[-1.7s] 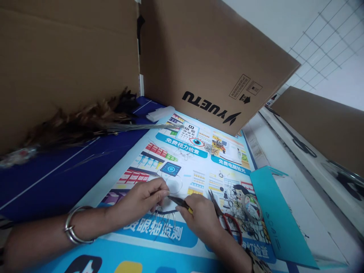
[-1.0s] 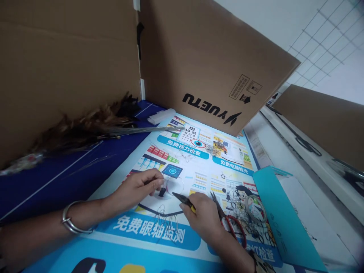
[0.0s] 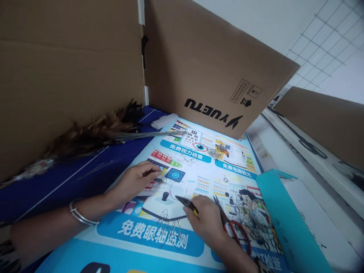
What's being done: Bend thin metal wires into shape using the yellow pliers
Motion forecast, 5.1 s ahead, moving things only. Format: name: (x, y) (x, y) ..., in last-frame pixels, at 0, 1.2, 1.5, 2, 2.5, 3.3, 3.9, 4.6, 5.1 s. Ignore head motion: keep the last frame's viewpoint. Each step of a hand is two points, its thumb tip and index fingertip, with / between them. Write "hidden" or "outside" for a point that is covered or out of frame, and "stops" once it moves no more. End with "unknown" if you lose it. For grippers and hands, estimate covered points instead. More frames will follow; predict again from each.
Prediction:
yellow-handled pliers: (189, 203) (189, 204) (189, 205) (189, 205) (188, 205) (188, 209) (187, 211) (187, 211) (184, 212)
left hand: (162, 172)/(162, 174) (165, 218)/(164, 223) (164, 216)/(162, 224) (165, 217)/(162, 224) (162, 226)/(159, 232) (165, 203)/(168, 205) (164, 204)/(171, 203) (168, 202)/(171, 202) (170, 196)/(167, 206)
right hand: (187, 207)/(192, 210) (188, 207)/(192, 210) (186, 208)/(192, 210) (186, 208)/(191, 210) (186, 209)/(191, 210) (184, 213)/(189, 214) (185, 214)/(188, 216) (182, 216)/(190, 223) (181, 217)/(186, 218)

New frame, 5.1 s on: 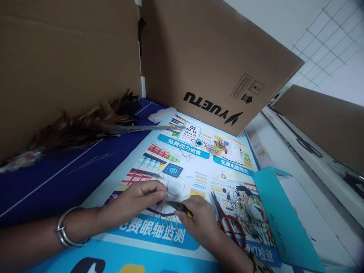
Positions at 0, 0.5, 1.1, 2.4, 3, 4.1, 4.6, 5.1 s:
thin metal wire: (169, 194) (168, 193) (167, 196) (168, 197) (168, 202) (170, 201) (169, 196) (169, 197)
left hand: (167, 192)/(164, 202) (169, 187)/(164, 199) (169, 190)/(164, 200) (169, 194)/(163, 202) (164, 200)/(162, 209) (168, 200)/(165, 208) (167, 194)/(166, 201) (169, 195)/(162, 203)
right hand: (178, 212)/(184, 213) (188, 204)/(187, 198) (188, 205)/(185, 197) (186, 206)/(185, 200) (181, 218)/(186, 216) (184, 214)/(187, 212) (182, 211)/(185, 209) (185, 205)/(185, 204)

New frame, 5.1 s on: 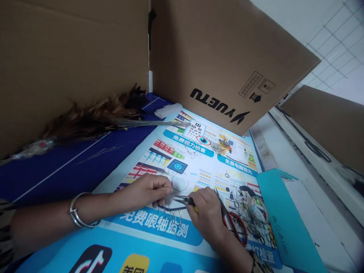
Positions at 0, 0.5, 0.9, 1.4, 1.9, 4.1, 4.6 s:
yellow-handled pliers: (188, 200) (182, 204) (181, 204) (180, 205) (180, 205) (182, 205) (186, 200)
thin metal wire: (174, 193) (173, 193) (173, 193) (172, 194) (172, 193) (176, 184) (173, 177)
left hand: (174, 190)/(168, 198) (176, 187)/(168, 196) (176, 187)/(167, 199) (175, 188)/(166, 200) (176, 189)/(167, 198) (164, 188)/(168, 190) (163, 173)/(167, 172)
right hand: (189, 201)/(189, 201) (190, 201)/(188, 196) (190, 201)/(187, 195) (189, 201)/(186, 195) (188, 203)/(186, 196) (182, 209)/(186, 208) (184, 205)/(186, 203)

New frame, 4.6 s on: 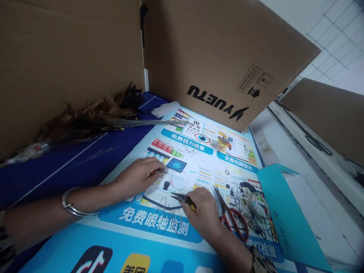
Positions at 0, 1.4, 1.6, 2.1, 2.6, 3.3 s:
left hand: (162, 172)/(165, 171) (162, 204)/(165, 201) (161, 204)/(163, 202) (164, 199)/(165, 203) (165, 200)/(165, 206) (167, 202)/(170, 206)

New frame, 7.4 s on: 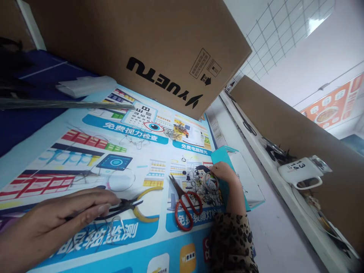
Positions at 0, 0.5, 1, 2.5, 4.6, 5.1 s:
yellow-handled pliers: (130, 204) (130, 204) (130, 204) (133, 203) (139, 197) (132, 202)

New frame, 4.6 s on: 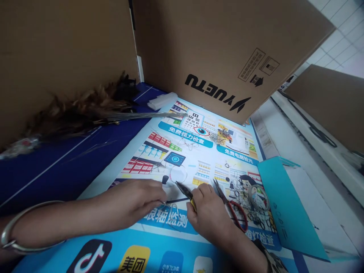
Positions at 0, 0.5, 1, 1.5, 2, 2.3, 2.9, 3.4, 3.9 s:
yellow-handled pliers: (189, 194) (185, 197) (186, 193) (187, 192) (190, 190) (189, 192) (188, 186) (185, 189) (184, 189)
thin metal wire: hidden (172, 203) (179, 200) (179, 200) (181, 197) (177, 185) (170, 174) (170, 179) (170, 180)
left hand: (160, 200)/(162, 209) (169, 195)/(164, 200) (178, 197)/(171, 201) (178, 193)/(175, 199) (179, 195)/(176, 199) (175, 178)/(172, 186) (171, 164)/(168, 173) (171, 169)/(166, 181) (172, 168)/(166, 180)
right hand: (190, 203)/(192, 197) (175, 208)/(183, 204) (176, 204)/(182, 200) (175, 203)/(181, 200) (176, 201)/(183, 197) (180, 203)/(183, 196) (185, 193)/(191, 184) (191, 193)/(190, 184) (191, 194)/(190, 184)

